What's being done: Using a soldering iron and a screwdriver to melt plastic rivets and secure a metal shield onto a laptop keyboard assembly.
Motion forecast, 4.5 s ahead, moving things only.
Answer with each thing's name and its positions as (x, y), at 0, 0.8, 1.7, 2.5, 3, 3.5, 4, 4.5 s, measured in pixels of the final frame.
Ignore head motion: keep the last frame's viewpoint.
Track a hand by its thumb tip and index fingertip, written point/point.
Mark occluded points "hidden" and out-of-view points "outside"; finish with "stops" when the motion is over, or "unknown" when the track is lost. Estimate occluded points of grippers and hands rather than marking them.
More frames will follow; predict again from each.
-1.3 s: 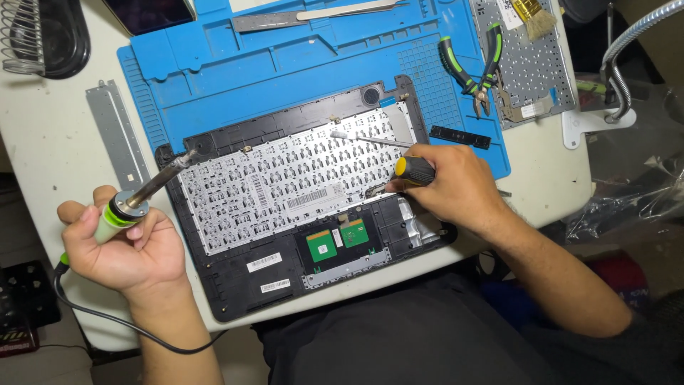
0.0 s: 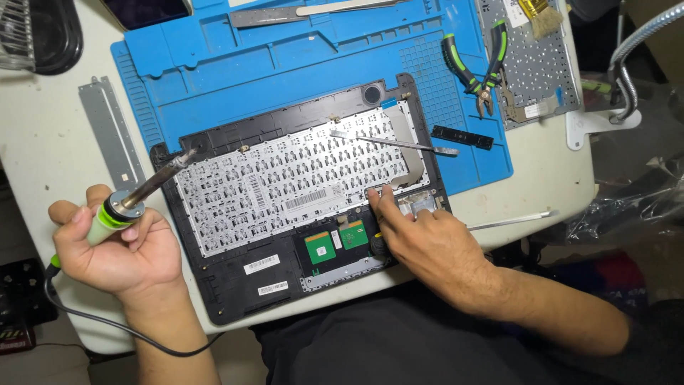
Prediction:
yellow and black screwdriver: (382, 245) (412, 245) (407, 239) (410, 238) (393, 238) (403, 245) (490, 150) (292, 97)
left hand: (90, 212)/(84, 244) (89, 213)/(81, 245) (91, 207)/(84, 237) (90, 210)/(82, 236) (88, 208)/(81, 237) (94, 206)/(86, 235) (84, 211)/(75, 235) (82, 206)/(72, 229)
right hand: (411, 220)/(376, 192) (442, 243)/(395, 193) (448, 216)/(389, 191) (451, 213)/(372, 197) (423, 211)/(375, 196) (442, 227)/(375, 200) (480, 159)/(482, 124) (307, 117)/(291, 84)

